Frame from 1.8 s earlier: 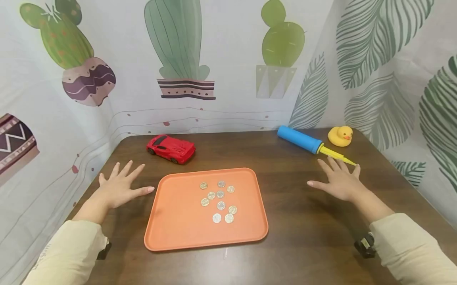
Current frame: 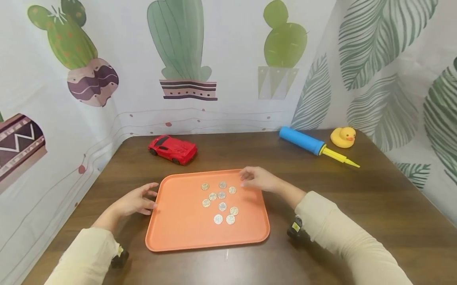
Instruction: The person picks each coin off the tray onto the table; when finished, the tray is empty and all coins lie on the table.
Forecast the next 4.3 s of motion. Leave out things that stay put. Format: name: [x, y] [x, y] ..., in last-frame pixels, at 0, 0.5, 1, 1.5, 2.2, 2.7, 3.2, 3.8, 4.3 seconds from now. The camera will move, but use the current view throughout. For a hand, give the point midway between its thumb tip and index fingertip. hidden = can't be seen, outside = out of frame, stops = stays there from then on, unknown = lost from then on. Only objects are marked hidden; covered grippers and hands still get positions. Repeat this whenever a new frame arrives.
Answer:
gold coin: [232, 190] [232, 190] [233, 190] [232, 189] [240, 181] [255, 173] [269, 171] [274, 172] [275, 173]
right hand: [241, 180] [234, 186] [233, 190] [234, 190] [241, 181] [257, 173] [271, 170] [277, 171] [277, 172]

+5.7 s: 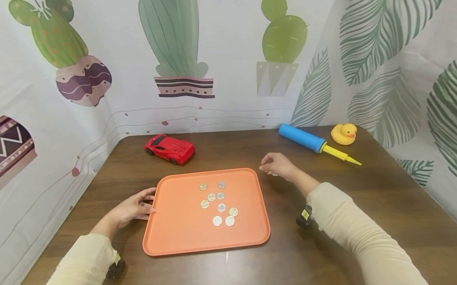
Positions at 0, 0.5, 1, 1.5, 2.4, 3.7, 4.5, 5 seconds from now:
silver coin: [221, 185] [221, 185] [221, 185] [221, 185] [223, 186] [249, 167] [276, 167] [287, 171]
right hand: [262, 167] [241, 172] [228, 183] [222, 185] [225, 184] [252, 166] [279, 167] [291, 169]

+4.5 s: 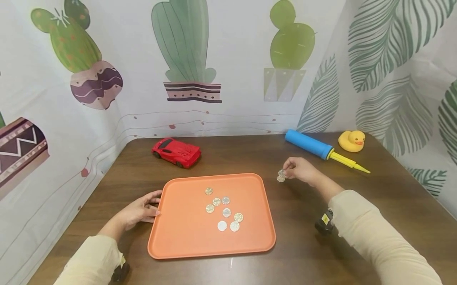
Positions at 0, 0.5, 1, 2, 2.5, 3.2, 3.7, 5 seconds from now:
silver coin: [282, 173] [293, 177] stops
right hand: [285, 172] [297, 175] [298, 176] [298, 176] [291, 171] [261, 168] [239, 169] [211, 187]

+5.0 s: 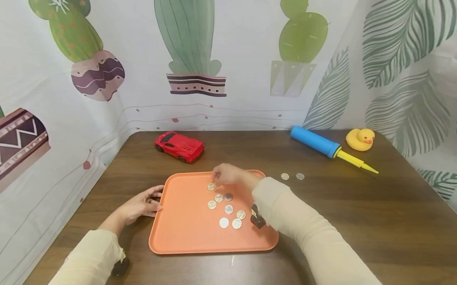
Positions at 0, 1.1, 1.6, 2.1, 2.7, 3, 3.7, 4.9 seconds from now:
gold coin: [211, 187] [213, 186] [215, 184] [228, 178] [255, 175] [267, 173] [302, 168] [317, 176]
right hand: [214, 184] [216, 186] [217, 182] [230, 178] [256, 174] [269, 171] [306, 166] [319, 174]

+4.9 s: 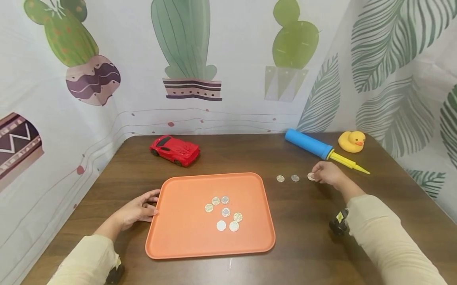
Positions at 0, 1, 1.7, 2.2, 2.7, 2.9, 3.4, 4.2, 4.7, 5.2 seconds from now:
right hand: [314, 175] [315, 177] [304, 167] [277, 169] [248, 178] [240, 183] [227, 193] [226, 200] stops

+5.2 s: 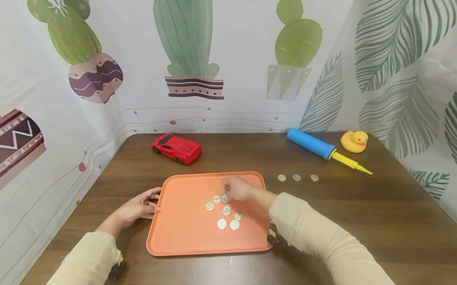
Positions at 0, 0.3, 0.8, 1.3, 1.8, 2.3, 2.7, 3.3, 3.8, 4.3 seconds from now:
silver coin: [225, 199] [226, 197] [242, 189] [269, 178] [300, 167] [321, 171] [330, 175] stops
right hand: [226, 198] [228, 196] [244, 189] [271, 177] [304, 167] [324, 169] [333, 174] [335, 177] stops

